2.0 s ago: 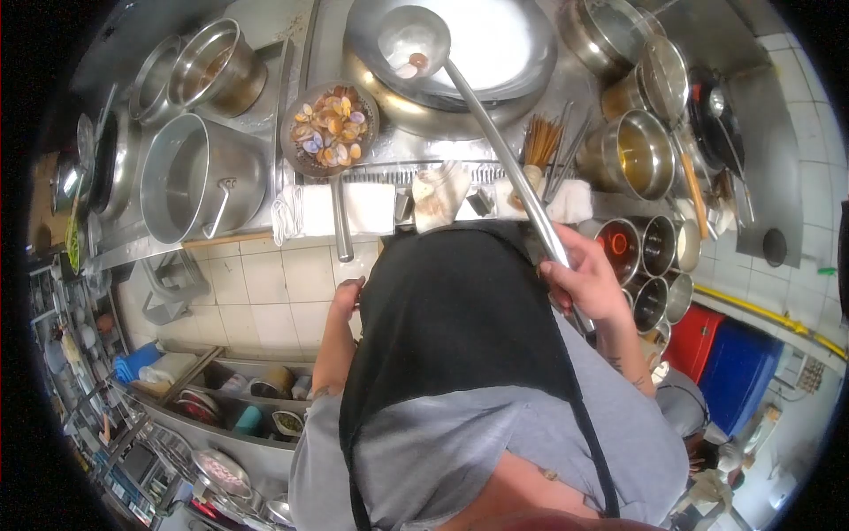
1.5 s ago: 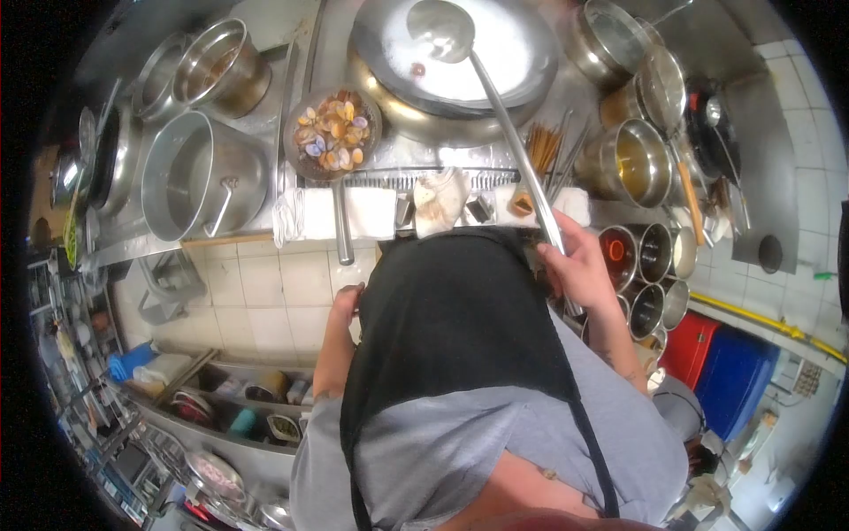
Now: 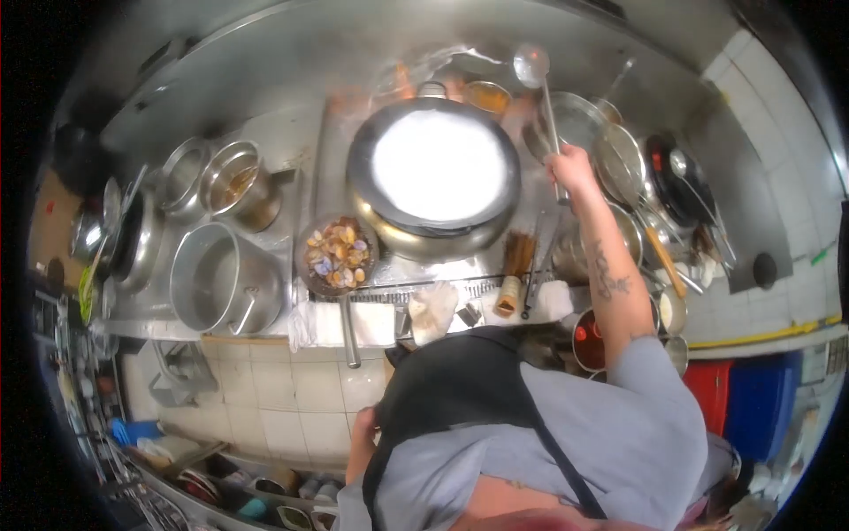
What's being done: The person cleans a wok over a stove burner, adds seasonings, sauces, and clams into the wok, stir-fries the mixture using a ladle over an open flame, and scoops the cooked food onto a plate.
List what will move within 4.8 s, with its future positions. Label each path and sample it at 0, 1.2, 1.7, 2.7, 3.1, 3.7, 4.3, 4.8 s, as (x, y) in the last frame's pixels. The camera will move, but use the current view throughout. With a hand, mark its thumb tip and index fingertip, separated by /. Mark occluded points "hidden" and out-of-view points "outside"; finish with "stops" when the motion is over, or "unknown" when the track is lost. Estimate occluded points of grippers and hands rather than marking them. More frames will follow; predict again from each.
long steel ladle: (549, 113) (578, 152) (576, 159) (525, 217) (494, 219) (480, 230) (490, 248) (488, 264)
left hand: (380, 403)/(380, 406) (376, 380)/(375, 384) (378, 396)/(380, 402) (373, 387)/(375, 392) stops
right hand: (548, 159)/(545, 156) (619, 188)/(604, 186) (559, 255)/(569, 231) (530, 280)/(530, 268) (509, 277)/(505, 269) (511, 283)/(503, 277) (526, 313)/(516, 299) (537, 344)/(530, 319)

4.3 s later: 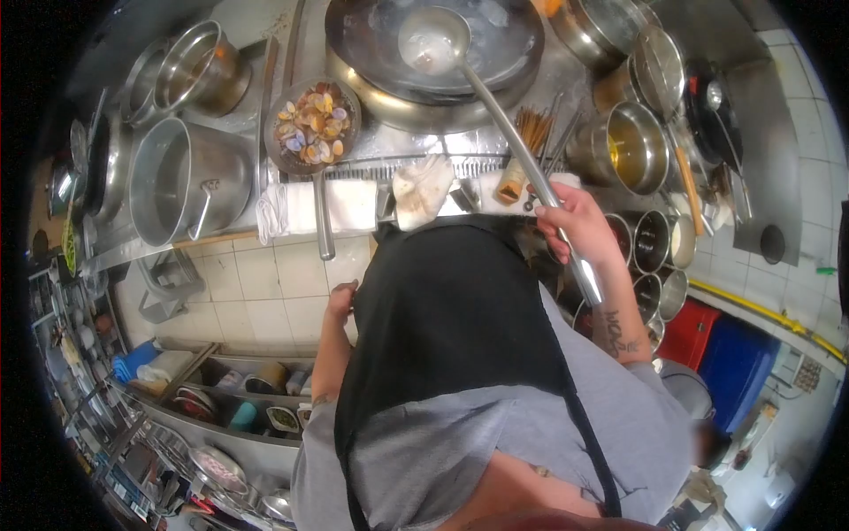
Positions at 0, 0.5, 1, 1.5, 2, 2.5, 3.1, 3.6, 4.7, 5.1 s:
long steel ladle: (503, 122) (497, 142) (487, 142) (480, 138) (518, 78) (458, 63) (376, 87) (342, 136) (558, 87) (561, 110)
stained white cloth: (423, 191) (423, 191) (423, 191) (423, 191) (423, 191) (423, 191) (423, 191) (427, 186) (438, 115) (415, 138)
left hand: (356, 280)/(358, 284) (357, 277)/(359, 282) (355, 278)/(357, 283) (351, 277)/(352, 282) (349, 282)/(351, 286) (351, 287)/(355, 291) (366, 267)/(363, 267) (423, 204)/(410, 181) (441, 92)/(445, 95) (416, 115)/(418, 115)
right hand: (541, 214)/(528, 191) (547, 254)/(543, 220) (542, 267)/(537, 232) (555, 284)/(551, 245) (528, 147)/(525, 134) (469, 112)/(464, 107) (484, 140)/(432, 136) (401, 193)/(388, 185) (570, 203)/(568, 169) (582, 220)/(573, 191)

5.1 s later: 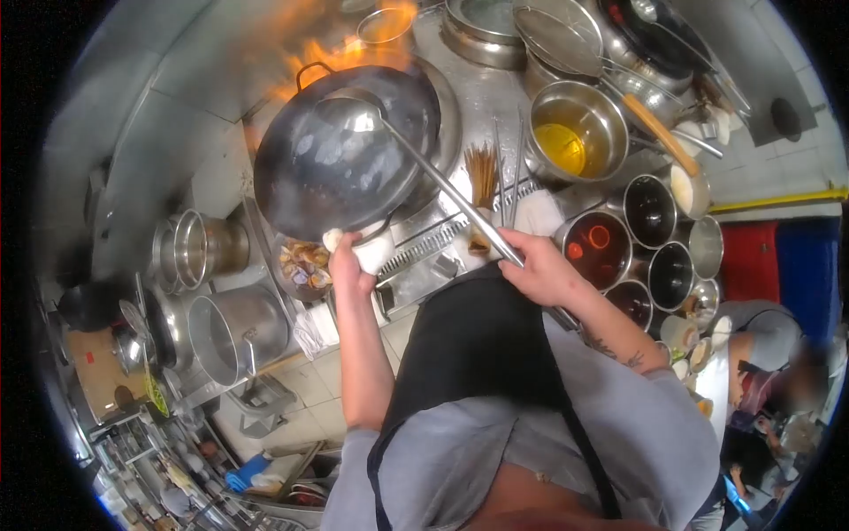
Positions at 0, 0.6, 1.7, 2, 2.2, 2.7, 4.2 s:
long steel ladle: (435, 177) (413, 189) (434, 152) (422, 145) (469, 49) (483, 13) (436, 56)
large black wok: (348, 151) (333, 174) (339, 113) (337, 159) (335, 164) (344, 133) (344, 133)
stained white cloth: (365, 250) (354, 283) (326, 223) (348, 275) (350, 267) (353, 268) (365, 240)
left hand: (354, 233)/(360, 229) (347, 266)/(339, 258) (349, 222)/(328, 208) (338, 256)/(328, 248) (341, 251)/(341, 245) (322, 265)/(344, 248) (349, 225)/(364, 221)
right hand: (507, 265)/(490, 240) (488, 262)/(482, 233) (522, 249)/(512, 215) (487, 222)/(479, 193) (479, 107)/(486, 93) (480, 9)/(489, 9) (452, 102)/(454, 103)

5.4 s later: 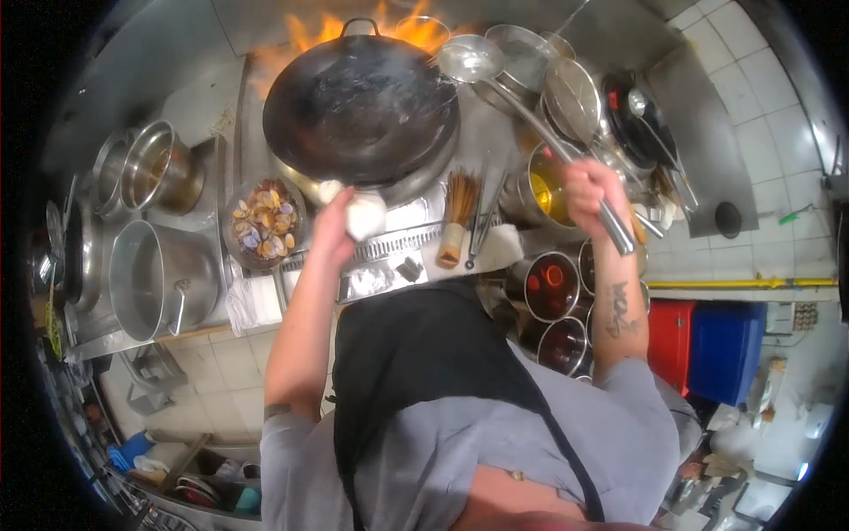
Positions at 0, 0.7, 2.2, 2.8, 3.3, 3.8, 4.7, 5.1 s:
long steel ladle: (533, 122) (510, 161) (487, 198) stops
stained white cloth: (358, 212) (337, 274) (350, 271) stops
left hand: (346, 187)/(358, 189) (324, 264)/(337, 258) (402, 527)/(364, 474) (392, 502)/(346, 461) (393, 509)/(350, 488) (381, 502)/(338, 492) (387, 487)/(352, 487) (379, 478)/(344, 485)
right hand: (577, 163)/(555, 153) (506, 236)/(520, 210) (538, 204)/(548, 172) (603, 321)/(631, 348) (611, 354)/(637, 382) (607, 367)/(626, 391) (651, 402)/(668, 423) (637, 424)/(652, 440)

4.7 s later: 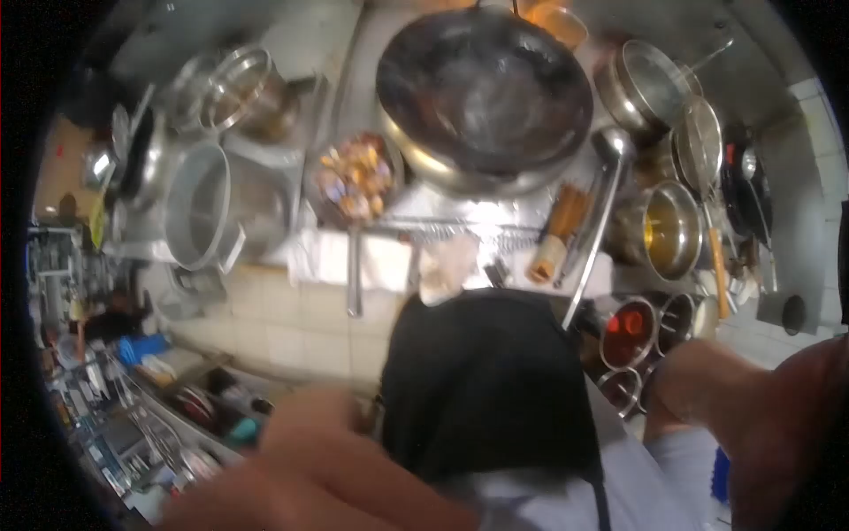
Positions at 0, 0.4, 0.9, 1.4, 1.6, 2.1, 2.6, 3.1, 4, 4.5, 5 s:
large black wok: (484, 90) (484, 90) (484, 90) (484, 90) (484, 90) (484, 90) (484, 90) (484, 90) (474, 75) (475, 84) (482, 81)
stained white cloth: (447, 265) (447, 265) (445, 269) (453, 263) (434, 270) (396, 302) (377, 298) (418, 274) (495, 171) (493, 186) (486, 186)
bamboo wok brush: (560, 232) (560, 232) (559, 233) (582, 156) (592, 113) (446, 81) (565, 129) (490, 77) (498, 114) (546, 148) (515, 109)
left hand: outside outside (431, 265)/(406, 237) (454, 270)/(450, 236) (430, 266)/(433, 234) (377, 314)/(395, 295) (367, 312)/(371, 289) (407, 256)/(414, 249) (486, 160)/(466, 163) (490, 170)/(473, 165) (485, 164)/(477, 160)

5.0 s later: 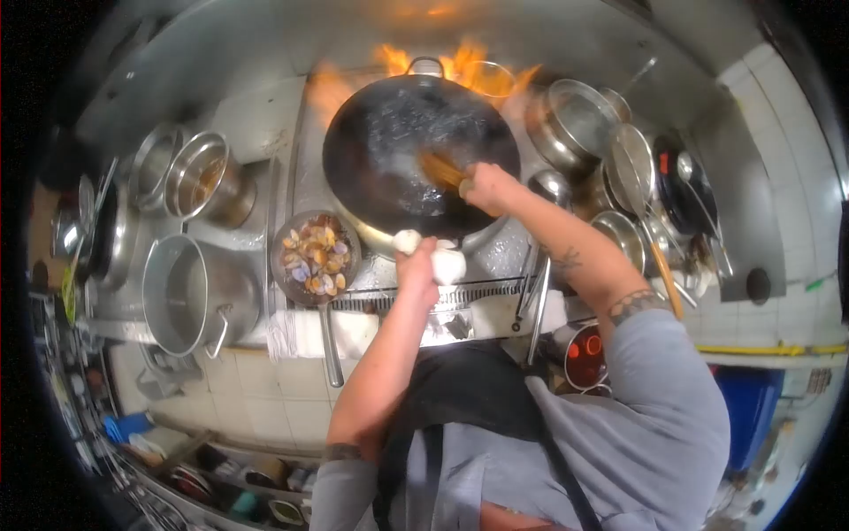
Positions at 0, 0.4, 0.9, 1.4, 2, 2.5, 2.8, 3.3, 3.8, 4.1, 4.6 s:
large black wok: (422, 157) (430, 173) (410, 196) (446, 177) (439, 182) (439, 164) (438, 161) (423, 168) (416, 167) (416, 157) (426, 166)
stained white cloth: (436, 258) (426, 272) (367, 313) (375, 277) (382, 307) (416, 258) (419, 259) (398, 309) (423, 258) (427, 259) (397, 327)
bamboo wok brush: (454, 178) (545, 192) (487, 252) (427, 257) (548, 197) (514, 270) (514, 273) (512, 272) (524, 90) (401, 205) (530, 243)
left hand: (433, 238)/(425, 234) (424, 255)/(417, 246) (371, 296)/(360, 277) (395, 287)/(387, 262) (387, 293)/(378, 273) (416, 241)/(416, 237) (414, 234)/(419, 233) (365, 298)/(394, 288) (416, 239)/(420, 239) (422, 237)/(417, 230) (383, 314)/(395, 306)
right hand: (469, 188)/(471, 182) (560, 228)/(566, 216) (519, 315)/(521, 281) (456, 301)/(454, 273) (547, 236)/(547, 230) (512, 298)/(527, 281) (535, 322)/(543, 310) (505, 288)/(502, 287) (526, 106)/(532, 96) (423, 208)/(415, 197) (516, 281)/(539, 262)

